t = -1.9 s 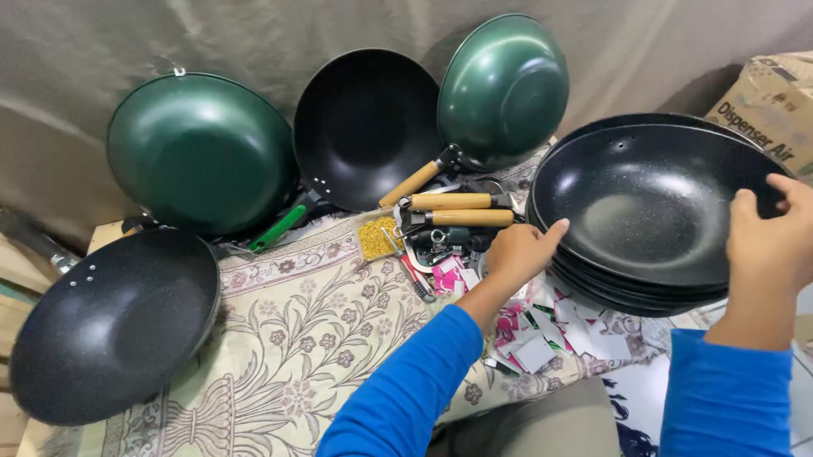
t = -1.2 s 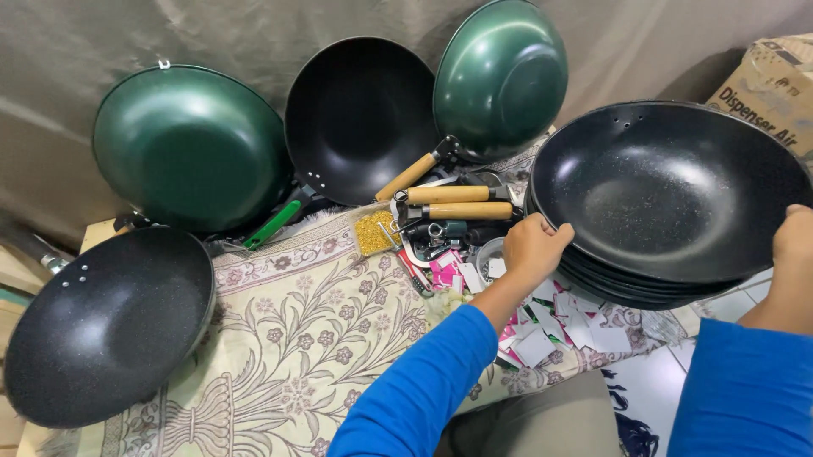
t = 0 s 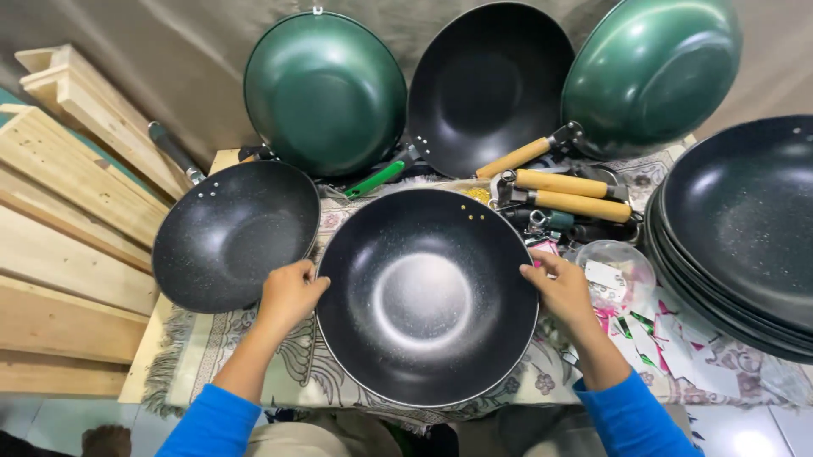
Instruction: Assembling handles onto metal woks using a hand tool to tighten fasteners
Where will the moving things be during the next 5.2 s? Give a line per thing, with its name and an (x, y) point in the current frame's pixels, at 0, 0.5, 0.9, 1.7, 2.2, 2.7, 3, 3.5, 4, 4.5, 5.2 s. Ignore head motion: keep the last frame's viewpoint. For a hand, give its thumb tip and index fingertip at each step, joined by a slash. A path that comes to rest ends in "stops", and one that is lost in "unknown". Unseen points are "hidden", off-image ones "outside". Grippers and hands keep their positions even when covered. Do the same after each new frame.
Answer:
shiny metal handle bracket: hidden hidden hidden hidden hidden hidden hidden (517, 199) (505, 211) (512, 240) (539, 226)
left hand: (326, 281)/(310, 288) (335, 282)/(323, 271) (385, 282)/(373, 238) (529, 239)/(524, 238) (537, 236)/(528, 235) (545, 232)/(526, 233) (548, 229)/(528, 228) (537, 207)/(519, 215) (484, 199)/(486, 206) (507, 224)/(489, 243) (544, 269)/(485, 239)
right hand: (522, 269)/(528, 252) (517, 268)/(518, 253) (515, 269)/(517, 249) (568, 232)/(571, 218) (582, 237)/(583, 226) (556, 247)/(566, 241) (562, 247)/(567, 240) (563, 244)/(571, 239) (559, 249)/(567, 243) (518, 245)/(519, 219) (536, 231)/(540, 225)

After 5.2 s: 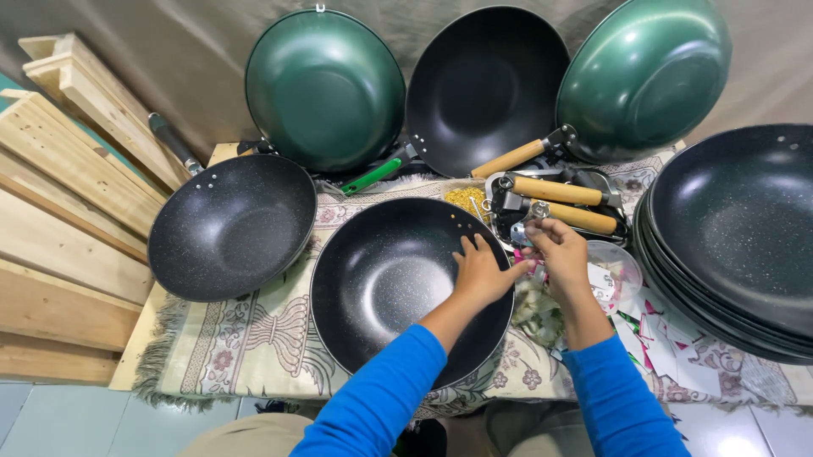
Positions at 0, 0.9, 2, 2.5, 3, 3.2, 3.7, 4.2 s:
black speckled wok with green exterior: (410, 291) (409, 280) (401, 274) (391, 269) (381, 263) (379, 256) (369, 255) (368, 249)
shiny metal handle bracket: (528, 225) (496, 236) (488, 232) (466, 186) (462, 172) (449, 252) (394, 263) (383, 247)
left hand: (531, 266)/(476, 236) (479, 358)/(494, 296) (480, 325)/(480, 297) (408, 308)/(420, 298) (381, 282)/(374, 286) (365, 263)/(363, 270) (358, 259)/(362, 266) (355, 254)/(365, 260)
right hand: (526, 229)/(530, 223) (493, 240)/(497, 230) (487, 232)/(492, 224) (471, 185)/(470, 182) (465, 171)/(462, 172) (440, 234)/(436, 239) (386, 250)/(382, 242) (380, 236)/(375, 225)

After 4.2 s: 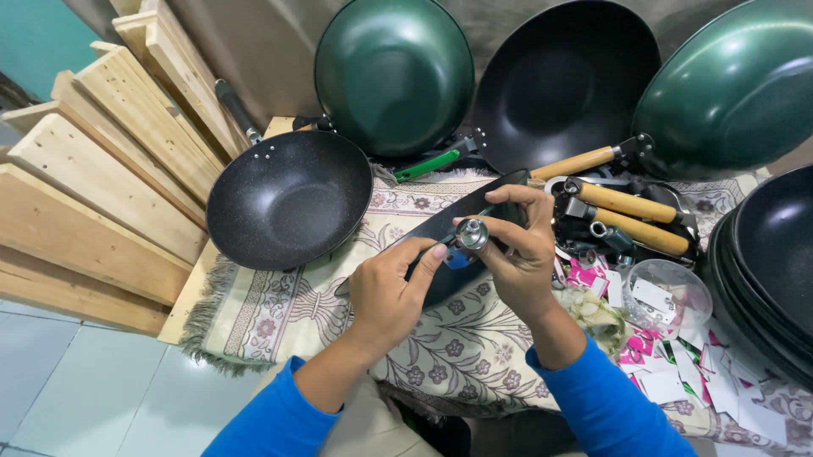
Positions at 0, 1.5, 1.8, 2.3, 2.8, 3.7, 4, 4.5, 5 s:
left hand: (438, 245)/(442, 252) (455, 268)/(449, 266) (450, 262)/(438, 263) stops
right hand: (464, 230)/(462, 218) (473, 241)/(470, 227) (480, 243)/(474, 209) (468, 249)/(475, 195) (468, 248)/(471, 196) (465, 256)/(472, 201) (465, 256)/(471, 201) (465, 261)/(472, 201) (465, 252)/(471, 201)

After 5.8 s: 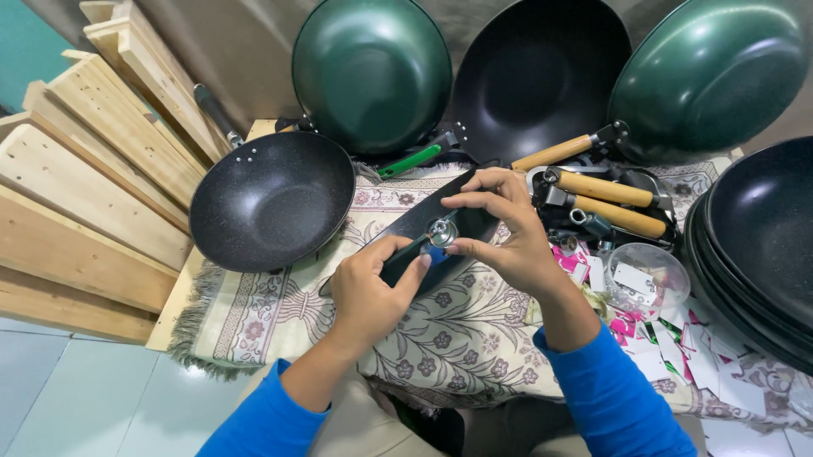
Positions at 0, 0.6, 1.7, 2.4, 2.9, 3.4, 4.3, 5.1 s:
black speckled wok with green exterior: (422, 234) (420, 235) (421, 232) (438, 221) stops
shiny metal handle bracket: (441, 239) (442, 239) (436, 237) (418, 227) (416, 225) (420, 227) stops
left hand: (424, 256)/(420, 258) (418, 249)/(422, 255) (427, 254)/(413, 258) (417, 245)/(398, 255) stops
right hand: (444, 246)/(447, 200) (447, 246)/(450, 200) (447, 243)/(462, 187) (636, 279)/(630, 275) (624, 283)/(620, 270) (625, 281)/(618, 276) (637, 273)/(623, 271) (627, 271)/(623, 265)

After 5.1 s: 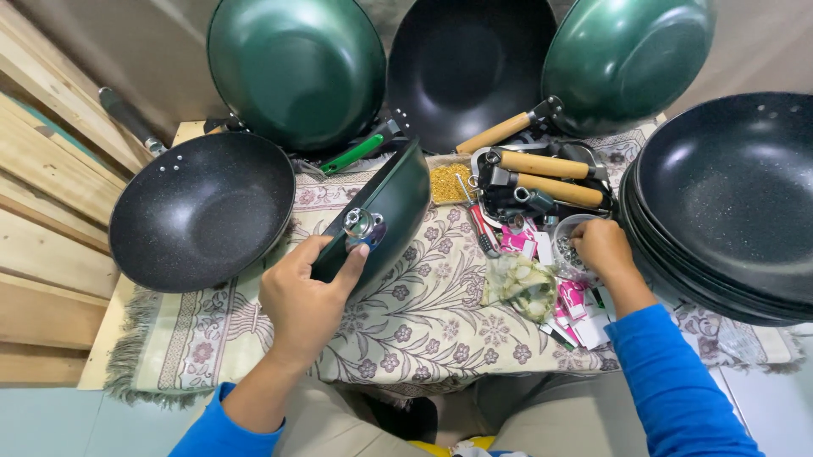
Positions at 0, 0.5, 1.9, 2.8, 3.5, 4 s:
black speckled wok with green exterior: (379, 218) (377, 218) (350, 246) (348, 246) (352, 247) (351, 239)
shiny metal handle bracket: (365, 226) (363, 226) (369, 239) (370, 238) (370, 232) (392, 248)
left hand: (362, 245)/(345, 259) (363, 243)/(344, 258) (366, 255)/(347, 266) (365, 254)/(348, 264) (365, 248)/(348, 264) (386, 262)/(373, 277)
right hand: (575, 240)/(571, 235) (573, 244)/(568, 240) (367, 228)/(360, 240) (368, 228)/(365, 244) (379, 236)/(330, 232) (398, 239)/(347, 211)

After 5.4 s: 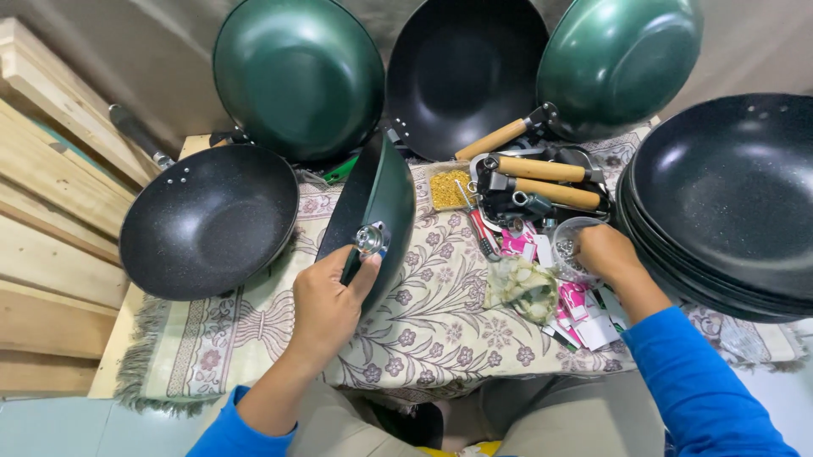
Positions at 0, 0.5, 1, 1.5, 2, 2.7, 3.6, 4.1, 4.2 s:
left hand: (371, 251)/(364, 285) (375, 251)/(374, 272) (378, 250)/(376, 270) (377, 254)/(378, 268) (380, 252)/(378, 273) (380, 245)/(378, 271) (377, 241)/(371, 276) (378, 245)/(376, 271) (376, 245)/(376, 271)
right hand: (578, 256)/(578, 256) (502, 243)/(502, 232) (392, 250)/(388, 243) (395, 246)/(394, 246) (394, 246)/(390, 246) (394, 241)/(389, 238) (394, 252)/(391, 241) (399, 243)/(389, 242) (397, 242)/(390, 241)

